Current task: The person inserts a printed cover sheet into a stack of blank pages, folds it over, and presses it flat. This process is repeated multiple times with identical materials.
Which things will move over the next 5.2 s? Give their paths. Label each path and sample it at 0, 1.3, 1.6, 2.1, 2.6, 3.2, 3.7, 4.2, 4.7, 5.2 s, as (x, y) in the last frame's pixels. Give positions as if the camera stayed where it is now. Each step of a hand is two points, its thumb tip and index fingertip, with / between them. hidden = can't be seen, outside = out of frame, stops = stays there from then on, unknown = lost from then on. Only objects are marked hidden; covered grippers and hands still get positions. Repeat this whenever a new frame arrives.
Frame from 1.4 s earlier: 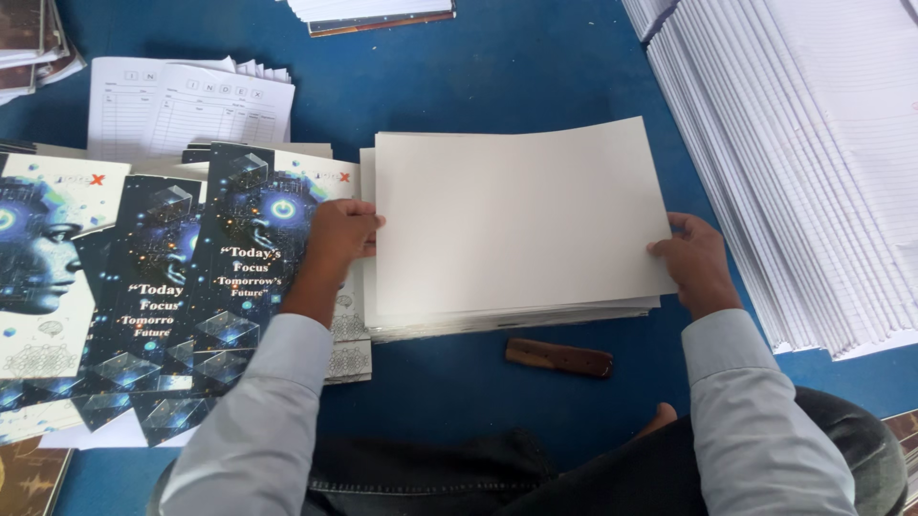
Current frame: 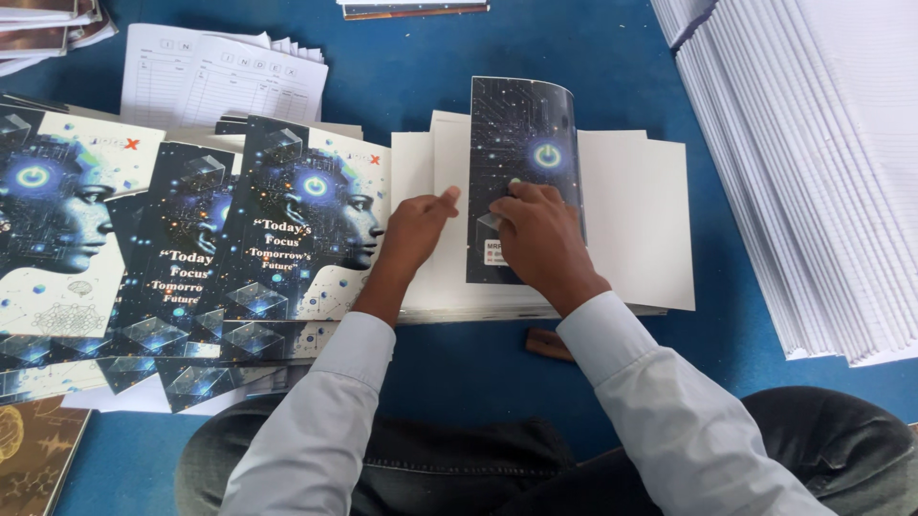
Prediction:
printed notebook cover sheet: (522, 186) (502, 203) (502, 204) (502, 209) (501, 205) (509, 204) (506, 211) stops
wooden creasing block: (552, 345) (552, 345) (552, 345) (552, 345) (552, 345) (552, 345) (572, 355) (580, 282) (591, 196) (582, 123)
left hand: (457, 193)/(452, 220) (445, 222)/(436, 219) (443, 222)/(437, 216) (430, 219)/(434, 215) (428, 219)/(429, 207) (474, 240)/(467, 227) (475, 229)/(490, 206) (487, 258)/(494, 211) (488, 276)/(494, 201) (487, 265)/(494, 200)
right hand: (502, 220)/(494, 206) (505, 204)/(535, 155) (502, 207)/(532, 159) (500, 210)/(529, 167) (497, 208)/(528, 168) (558, 213)/(565, 199) (544, 345)/(556, 336) (577, 284)/(553, 262) (578, 207)/(571, 193) (569, 131)/(562, 122)

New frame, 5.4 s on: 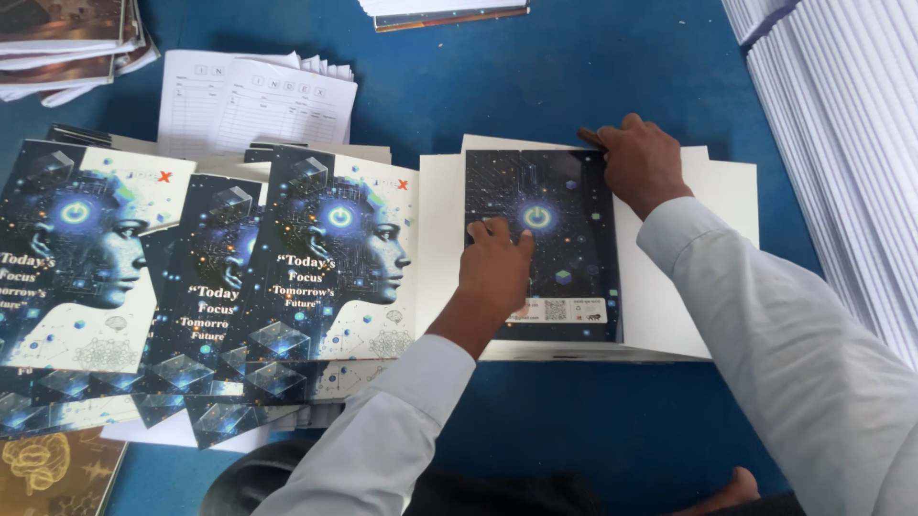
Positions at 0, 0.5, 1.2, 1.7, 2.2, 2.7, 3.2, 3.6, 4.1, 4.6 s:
printed notebook cover sheet: (541, 245) (539, 239) (540, 239) (541, 216) (521, 195) (532, 203) (459, 212) (299, 252) (339, 270) (339, 270)
printed notebook cover sheet: (648, 294) (648, 294) (648, 294) (648, 294) (648, 294) (648, 294) (648, 294) (648, 294) (630, 305) (652, 314)
wooden creasing block: (621, 146) (620, 278) (619, 380) stops
left hand: (514, 291)/(523, 229) (517, 302)/(520, 230) (518, 308)/(525, 230) (599, 267)/(541, 217) (514, 200)/(508, 182) (459, 240)/(468, 214) (393, 240)/(372, 207) (237, 284)/(224, 255) (306, 257)/(283, 232) (444, 267)/(417, 241)
right hand: (609, 149)/(598, 140) (609, 274)/(586, 263) (607, 357)/(618, 325) (613, 302)/(604, 273) (616, 283)/(597, 265) (618, 282)/(598, 279) (606, 297)/(594, 278) (643, 291)/(651, 273) (704, 294)/(753, 299) (759, 264)/(767, 250)

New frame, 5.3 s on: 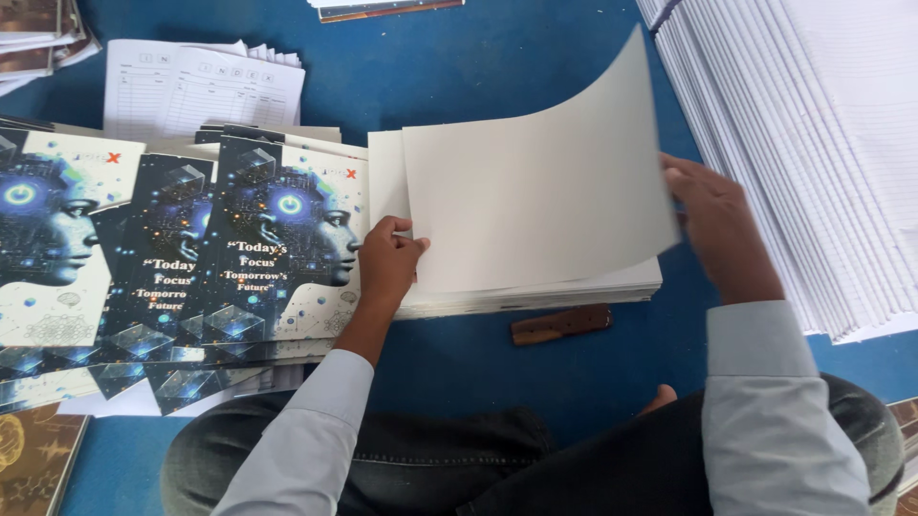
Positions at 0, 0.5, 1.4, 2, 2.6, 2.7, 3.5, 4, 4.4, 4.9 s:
printed notebook cover sheet: (534, 198) (523, 194) (494, 203) (482, 204) (481, 207) (482, 207) (485, 201) stops
wooden creasing block: (561, 324) (561, 324) (561, 324) (561, 324) (561, 324) (561, 324) (561, 324) (561, 324) (556, 330) (541, 286)
left hand: (427, 242)/(414, 229) (432, 243)/(419, 229) (429, 240)/(420, 240) (435, 241)/(421, 246) (433, 242)/(423, 235) (433, 242)/(424, 228) (445, 240)/(447, 228) (466, 243)/(461, 212) (470, 249)/(483, 206) (482, 281)/(479, 203)
right hand: (675, 172)/(656, 160) (551, 218)/(528, 204) (490, 236)/(512, 165) (477, 237)/(499, 169) (476, 238)/(501, 172) (475, 237)/(500, 172) (470, 229)/(504, 170) (537, 240)/(551, 243) (560, 324)/(558, 325) (550, 300)/(542, 288)

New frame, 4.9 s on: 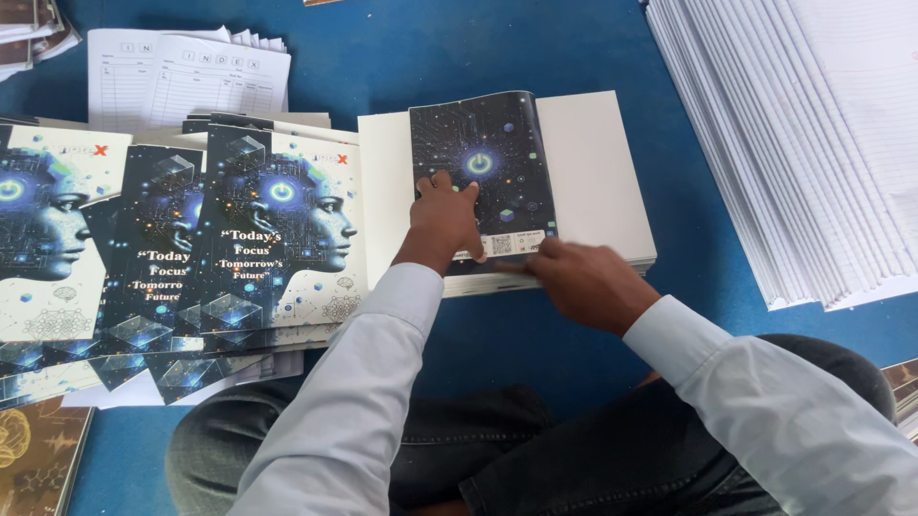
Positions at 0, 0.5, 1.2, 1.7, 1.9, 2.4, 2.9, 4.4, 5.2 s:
printed notebook cover sheet: (482, 183) (481, 188) (486, 197) (487, 195) (488, 190) (486, 194) (487, 192) (280, 188) (283, 215)
printed notebook cover sheet: (588, 179) (588, 179) (588, 179) (588, 179) (588, 179) (588, 179) (588, 179) (588, 179) (517, 197)
wooden creasing block: (536, 267) (546, 226) (537, 115) (541, 146) (549, 189) (570, 262) (557, 302) stops
left hand: (478, 264)/(473, 187) (478, 266)/(472, 188) (478, 267)/(470, 186) (481, 267)/(471, 186) (481, 266)/(474, 187) (482, 270)/(477, 189) (485, 269)/(477, 190) (195, 251)/(191, 214) (245, 241)/(206, 212)
right hand: (546, 279)/(538, 268) (552, 237)/(548, 224) (543, 119)/(542, 115) (549, 146)/(541, 148) (557, 188)/(546, 190) (569, 265)/(555, 262) (546, 253)/(566, 235) (592, 228)/(638, 221) (641, 197)/(652, 193)

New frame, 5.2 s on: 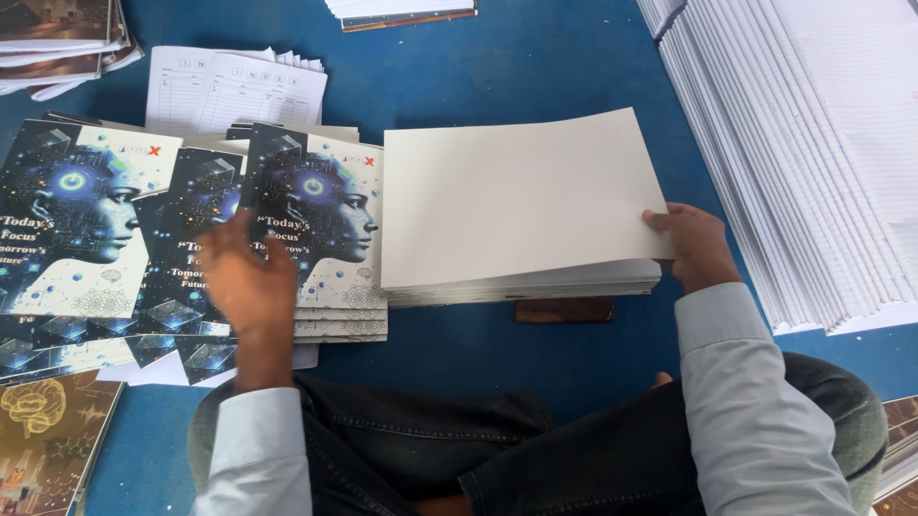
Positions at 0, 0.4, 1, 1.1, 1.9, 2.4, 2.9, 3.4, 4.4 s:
printed notebook cover sheet: (519, 201) (518, 199) (556, 195) (557, 194) (533, 178) (513, 185) (501, 190) (495, 191) (496, 196)
left hand: (273, 238)/(241, 210) (379, 225)/(384, 234) (441, 236)/(436, 239) (445, 236)/(440, 236) (445, 237)/(434, 219) (443, 235)/(436, 219) (433, 224)/(434, 218) (441, 228)/(435, 219) (442, 234)/(449, 217)
right hand: (647, 213)/(659, 210) (656, 208)/(667, 209) (691, 185)/(692, 175) (681, 183)/(680, 174) (543, 197)/(546, 163) (507, 206)/(531, 140) (489, 213)/(515, 151) (483, 214)/(508, 153) (477, 211)/(508, 162)

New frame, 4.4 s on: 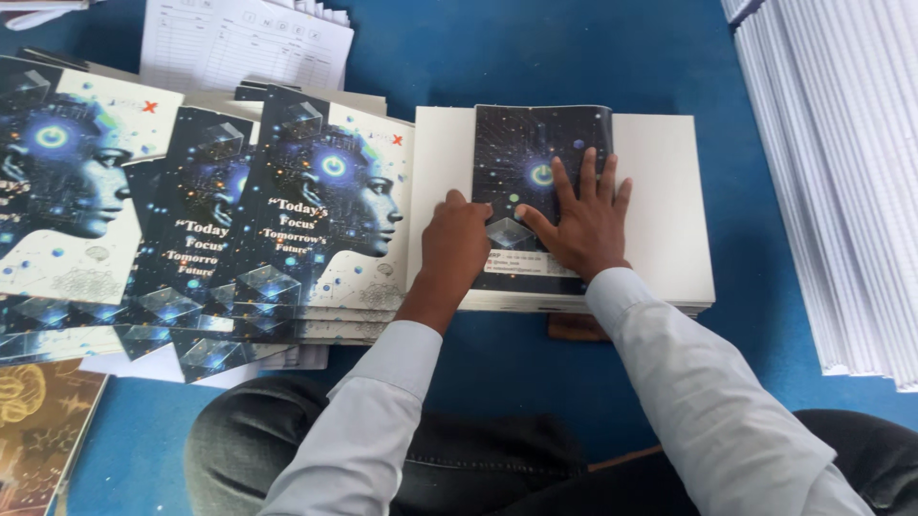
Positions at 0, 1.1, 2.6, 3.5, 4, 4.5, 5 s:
wooden creasing block: (581, 328) (595, 333) (611, 193) (612, 137) (622, 264) (630, 302) (626, 338)
left hand: (479, 234)/(488, 215) (521, 244)/(536, 211) (531, 265)/(551, 206) (527, 256)/(551, 200) (535, 262)/(551, 203) stops
right hand: (521, 212)/(558, 160) (600, 333)/(591, 326) (607, 204)/(612, 199) (608, 140)/(593, 137) (630, 263)/(613, 260) (632, 306)/(616, 299) (612, 266)/(633, 245)

